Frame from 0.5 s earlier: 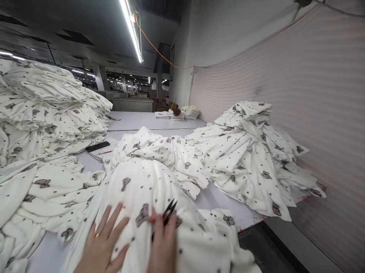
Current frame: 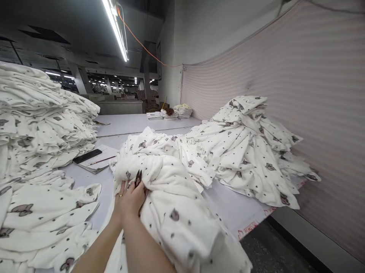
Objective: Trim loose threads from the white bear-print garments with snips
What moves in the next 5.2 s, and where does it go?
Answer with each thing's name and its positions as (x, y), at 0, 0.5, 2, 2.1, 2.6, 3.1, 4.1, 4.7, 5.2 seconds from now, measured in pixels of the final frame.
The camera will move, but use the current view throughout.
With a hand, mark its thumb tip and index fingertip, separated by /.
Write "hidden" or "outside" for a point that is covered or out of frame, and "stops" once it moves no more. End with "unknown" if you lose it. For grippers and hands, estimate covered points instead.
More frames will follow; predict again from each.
black thread snips: (138, 179) (250, 253) outside outside outside outside outside outside outside
tied bundle of white bear-print garments: (163, 197) (164, 204) (190, 230) (190, 230) (188, 232) (185, 235) (185, 244) (190, 239) (189, 226)
right hand: (133, 183)/(135, 175) (232, 251)/(219, 234) outside outside outside outside outside outside outside

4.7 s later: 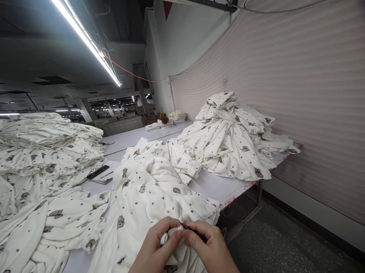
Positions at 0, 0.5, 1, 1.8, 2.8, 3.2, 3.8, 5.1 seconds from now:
black thread snips: (193, 231) (210, 217) (211, 217) (212, 237) (194, 227) (192, 237) (196, 229) (227, 227)
tied bundle of white bear-print garments: (155, 197) (160, 194) (167, 193) (160, 196) (156, 194) (156, 194) (155, 194) (163, 197)
left hand: (183, 230)/(185, 232) (184, 214)/(185, 219) (154, 220)/(142, 225) (174, 234)/(175, 249) (179, 220)/(181, 219) (181, 222)/(183, 221) (184, 223)/(188, 225) (169, 199)/(170, 199)
right hand: (182, 230)/(178, 231) (206, 216)/(201, 221) (207, 215)/(200, 213) (204, 243)/(199, 230) (189, 229)/(184, 216) (188, 229)/(184, 216) (190, 229)/(184, 224) (216, 220)/(209, 222)

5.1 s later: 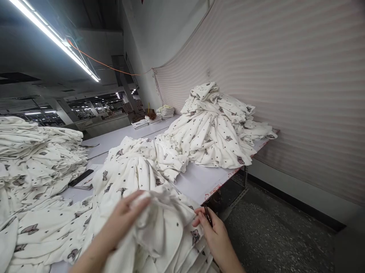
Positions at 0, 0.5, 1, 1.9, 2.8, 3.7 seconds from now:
black thread snips: (208, 216) (188, 213) (193, 256) (172, 230) (170, 226) (179, 233)
tied bundle of white bear-print garments: (143, 197) (134, 205) (136, 205) (126, 200) stops
left hand: (147, 199)/(150, 197) (107, 207)/(116, 188) (132, 250)/(132, 239) (153, 223)/(161, 225) (156, 226)/(161, 220) (153, 233)/(162, 225)
right hand: (198, 211)/(192, 213) (181, 213)/(173, 208) (189, 247)/(182, 228) (164, 226)/(160, 221) (163, 225)/(160, 221) (173, 236)/(169, 231)

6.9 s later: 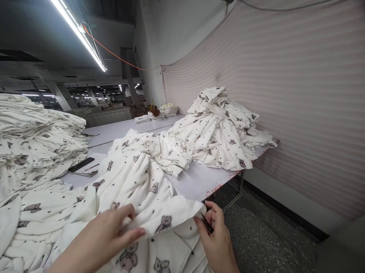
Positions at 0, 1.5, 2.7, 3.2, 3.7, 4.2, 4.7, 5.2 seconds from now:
black thread snips: (206, 223) (194, 233) (177, 227) (191, 237) (204, 238) (183, 239) (200, 231) (191, 242)
tied bundle of white bear-print garments: (140, 196) (130, 199) (128, 197) (125, 209) (118, 215) (125, 208) (127, 208) (130, 206)
right hand: (200, 216)/(204, 202) (179, 225)/(177, 222) (166, 227)/(163, 223) (179, 233)/(180, 226) (194, 239)/(192, 227) (172, 235)/(172, 232) (194, 226)/(191, 224) (182, 236)/(176, 238)

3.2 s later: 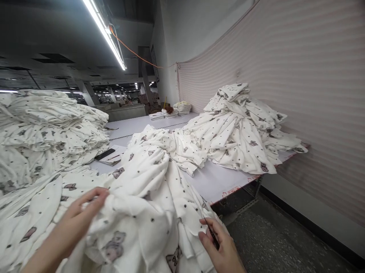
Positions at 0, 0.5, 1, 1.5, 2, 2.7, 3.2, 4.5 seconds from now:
black thread snips: (212, 234) (224, 237) (206, 234) (222, 229) (214, 239) (217, 237) (222, 233) (239, 247)
tied bundle of white bear-print garments: (151, 197) (143, 202) (151, 197) (153, 196) (155, 195) (155, 193) (157, 193) (166, 190)
left hand: (109, 192)/(110, 199) (73, 183)/(69, 187) (176, 230)/(184, 220) (187, 238)/(188, 237) (199, 232)/(197, 241) (198, 229)/(202, 225) (204, 230)/(209, 227) (192, 228)/(188, 237)
right hand: (201, 228)/(200, 221) (214, 236)/(211, 224) (195, 228)/(194, 226) (216, 223)/(213, 221) (205, 231)/(199, 232) (209, 236)/(205, 224) (214, 230)/(212, 240) (227, 245)/(223, 240)

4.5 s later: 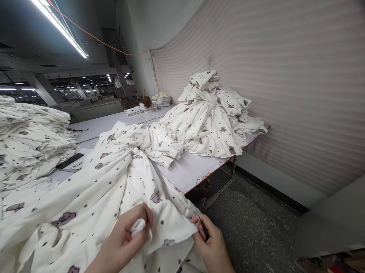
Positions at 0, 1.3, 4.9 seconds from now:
black thread snips: (203, 228) (185, 227) (178, 194)
tied bundle of white bear-print garments: (125, 191) (118, 195) (109, 181)
left hand: (151, 225)/(144, 236) (163, 226)/(165, 230) (66, 159)/(81, 165)
right hand: (193, 230)/(190, 225) (178, 226)/(175, 226) (170, 194)/(169, 187)

